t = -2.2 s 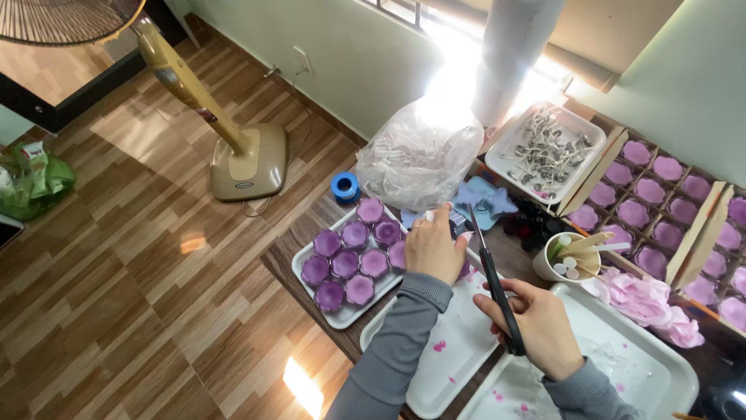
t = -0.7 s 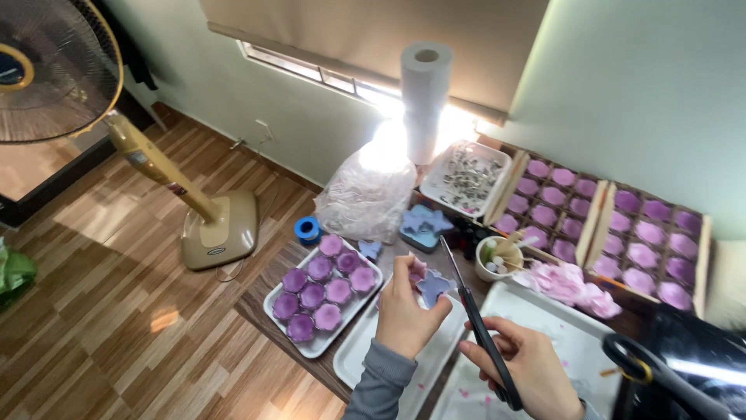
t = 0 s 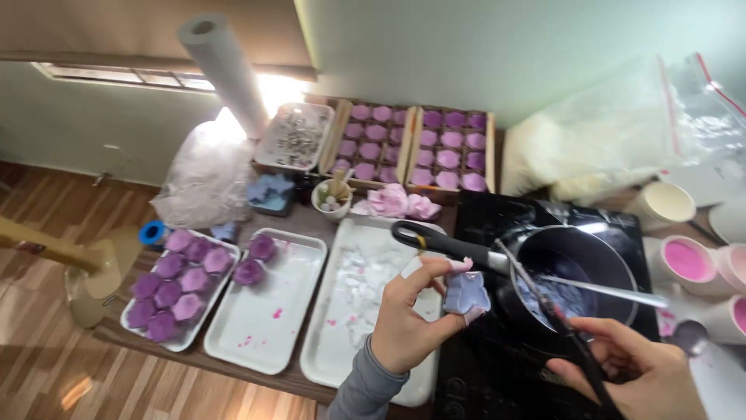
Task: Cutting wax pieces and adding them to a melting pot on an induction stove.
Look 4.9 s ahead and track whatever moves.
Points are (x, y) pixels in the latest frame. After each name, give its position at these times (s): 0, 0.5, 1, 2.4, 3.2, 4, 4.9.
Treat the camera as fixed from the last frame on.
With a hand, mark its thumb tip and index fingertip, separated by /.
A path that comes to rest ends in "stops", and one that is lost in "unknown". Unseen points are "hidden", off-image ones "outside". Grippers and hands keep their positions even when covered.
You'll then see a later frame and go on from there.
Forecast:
black-handled scissors with red pivot: (562, 324) (660, 349) (660, 344) (645, 328) stops
blue wax star in clear plastic mold: (465, 293) (573, 291) (583, 284) (581, 276) (585, 280) (585, 285) (600, 282)
left hand: (474, 313)/(466, 264) (570, 312)/(569, 262) (573, 296)/(581, 257) (565, 286)/(582, 249) (573, 291)/(586, 253) (570, 297)/(589, 258) (592, 292)/(616, 264)
right hand: (561, 367)/(573, 324) (697, 391)/(695, 341) (731, 389)/(702, 333) (706, 379)/(716, 359) (704, 376)/(696, 335) (708, 383)/(695, 338) (709, 368)/(675, 325)

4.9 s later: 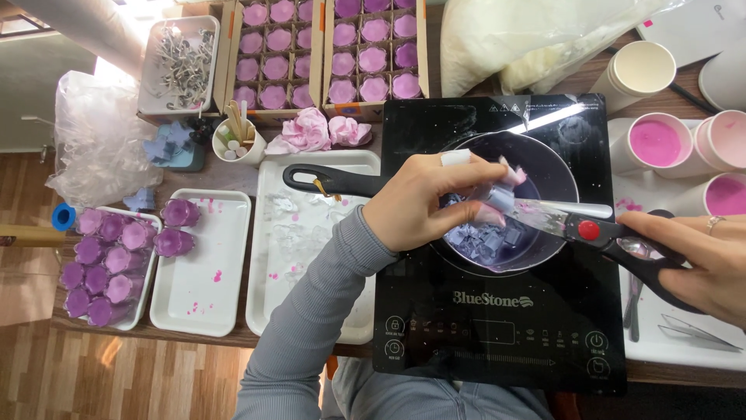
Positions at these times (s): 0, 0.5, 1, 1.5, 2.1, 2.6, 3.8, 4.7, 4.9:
black-handled scissors with red pivot: (589, 231) (591, 228) (587, 223) (593, 227) (593, 236) (594, 238) (620, 229) (593, 229) (598, 228)
blue wax star in clear plastic mold: (499, 199) (501, 204) (500, 210) (498, 210) (500, 209) (504, 216) (489, 196) (495, 212) (495, 212)
left hand: (490, 213)/(517, 174) (493, 220)/(515, 184) (493, 219)/(517, 194) (496, 229)/(512, 196) (498, 227)/(509, 193) (496, 227)/(516, 199) (472, 206)/(498, 167) (478, 219)/(503, 184) (478, 219)/(502, 183)
right hand: (651, 262)/(621, 218) (661, 263)/(615, 213) (661, 252)/(619, 207) (662, 261)/(624, 219) (641, 273)/(619, 232) (656, 270)/(632, 230) (685, 263)/(665, 226) (671, 274)/(642, 205) (668, 275)/(646, 204)

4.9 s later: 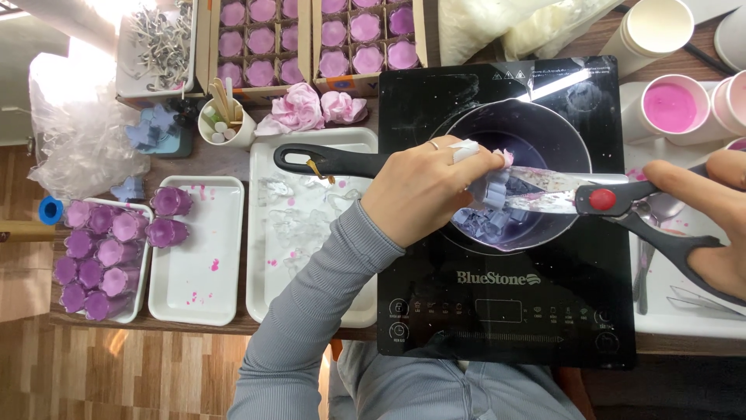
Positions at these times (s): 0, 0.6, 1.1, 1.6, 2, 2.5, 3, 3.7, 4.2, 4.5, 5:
black-handled scissors with red pivot: (603, 199) (592, 198) (601, 195) (583, 201) (579, 202) (583, 208) (577, 214) (622, 199) (592, 209) (586, 210) (577, 216)
blue wax star in clear plastic mold: (493, 188) (495, 188) (483, 174) (490, 181) (490, 186) (495, 200) (498, 192) (465, 173) (467, 176) (473, 177) (473, 191)
left hand: (475, 196)/(500, 157) (478, 194)/(506, 154) (459, 182)/(497, 140) (470, 182)/(501, 144) (478, 195)/(504, 153) (479, 185)/(513, 169) (478, 179)/(516, 155) (461, 192)/(477, 141) (464, 200)/(481, 143) (463, 191)/(483, 140) (466, 179)/(481, 144)
right hand: (676, 245)/(654, 172) (659, 236)/(641, 174) (662, 238)/(645, 183) (651, 238)/(628, 187) (640, 239)/(622, 189) (658, 233)/(635, 186) (671, 236)/(629, 187) (644, 246)/(646, 199) (603, 261)/(619, 202) (606, 264)/(612, 207) (589, 271)/(612, 216)

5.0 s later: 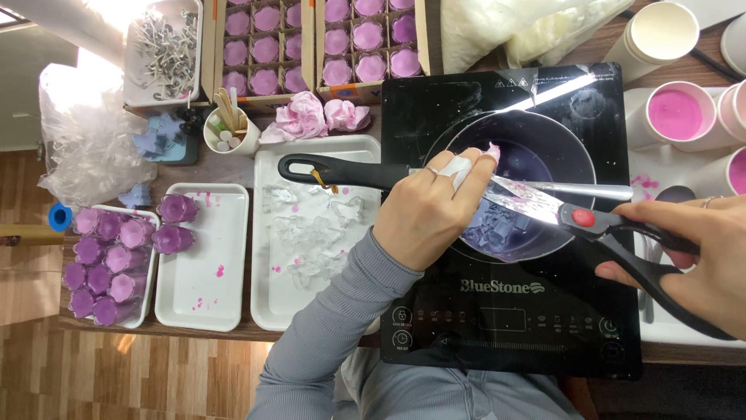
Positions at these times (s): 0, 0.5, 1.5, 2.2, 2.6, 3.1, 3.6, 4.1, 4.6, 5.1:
blue wax star in clear plastic mold: (478, 197) (479, 196) (481, 199) (482, 189) (480, 196) (473, 179) (479, 184) (481, 189) stops
left hand: (471, 184)/(485, 150) (471, 183)/(486, 148) (476, 183)/(491, 149) (477, 198)/(482, 142) (472, 194)/(494, 149) (473, 198)/(481, 146) (459, 196)/(484, 153) (466, 188)/(490, 149) (469, 199)/(492, 154) (470, 202)/(492, 148)
right hand: (597, 275)/(620, 219) (593, 266)/(611, 217) (602, 275)/(613, 221) (594, 282)/(609, 241) (601, 288)/(615, 250) (608, 266)/(623, 214) (602, 261)/(623, 200) (606, 257)/(628, 197) (610, 266)/(627, 211) (622, 267)/(625, 223)

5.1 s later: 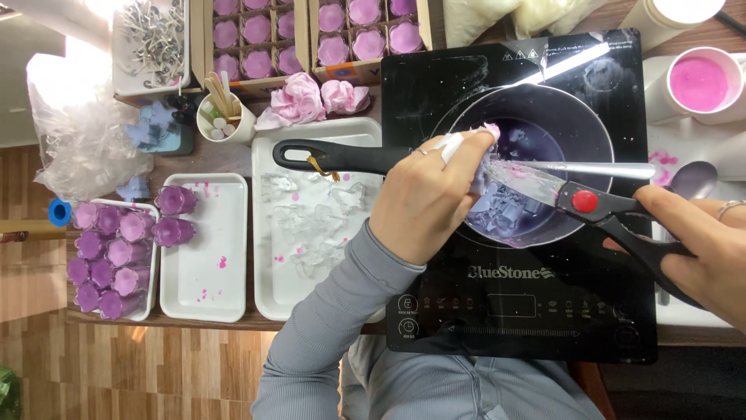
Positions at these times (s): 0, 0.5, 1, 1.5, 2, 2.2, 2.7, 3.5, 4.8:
black-handled scissors with red pivot: (585, 202) (599, 209) (630, 232) (622, 223) (630, 211) (629, 212) (625, 220) (607, 224) (624, 214)
blue wax star in clear plastic mold: (480, 175) (478, 167) (484, 180) (481, 177) (498, 163) (497, 161) (499, 160) (500, 164) (484, 169)
left hand: (468, 189)/(489, 130) (489, 187)/(491, 121) (461, 181)/(500, 138) (498, 206)/(489, 148) (483, 179)/(499, 139) (485, 178)/(507, 134) (486, 172)/(506, 136) (487, 173)/(512, 133) (493, 212)/(490, 131)
right hand: (630, 252)/(634, 206) (614, 259)/(630, 220) (652, 284)/(658, 250) (643, 259)/(650, 220) (638, 270)/(653, 221) (640, 280)/(646, 233) (641, 293)/(637, 247) (628, 293)/(624, 254) (640, 267)/(647, 213)

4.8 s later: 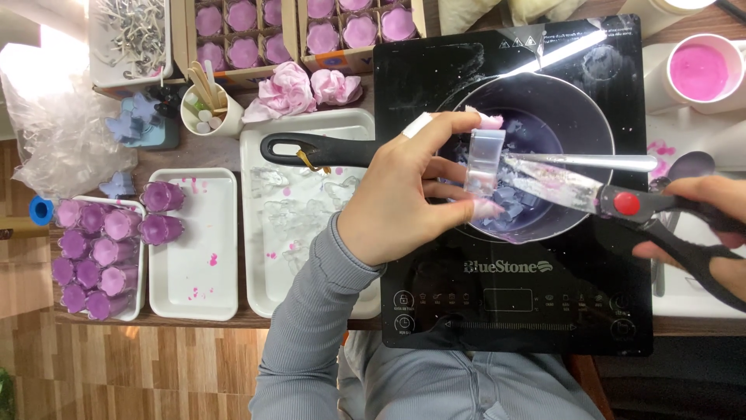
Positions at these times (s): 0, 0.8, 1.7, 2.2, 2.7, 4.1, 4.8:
black-handled scissors with red pivot: (625, 204) hidden (618, 194) (622, 197) (624, 193) (594, 210) (609, 210)
blue wax star in clear plastic mold: (484, 162) (476, 164) (488, 178) (485, 194) (481, 191) (477, 178) (487, 172)
left hand: (493, 208)/(490, 121) (480, 199)/(493, 125) (490, 211)/(505, 128) (470, 221)/(510, 146) (472, 225)/(508, 146) (498, 211)/(496, 123) (493, 203)/(508, 119)

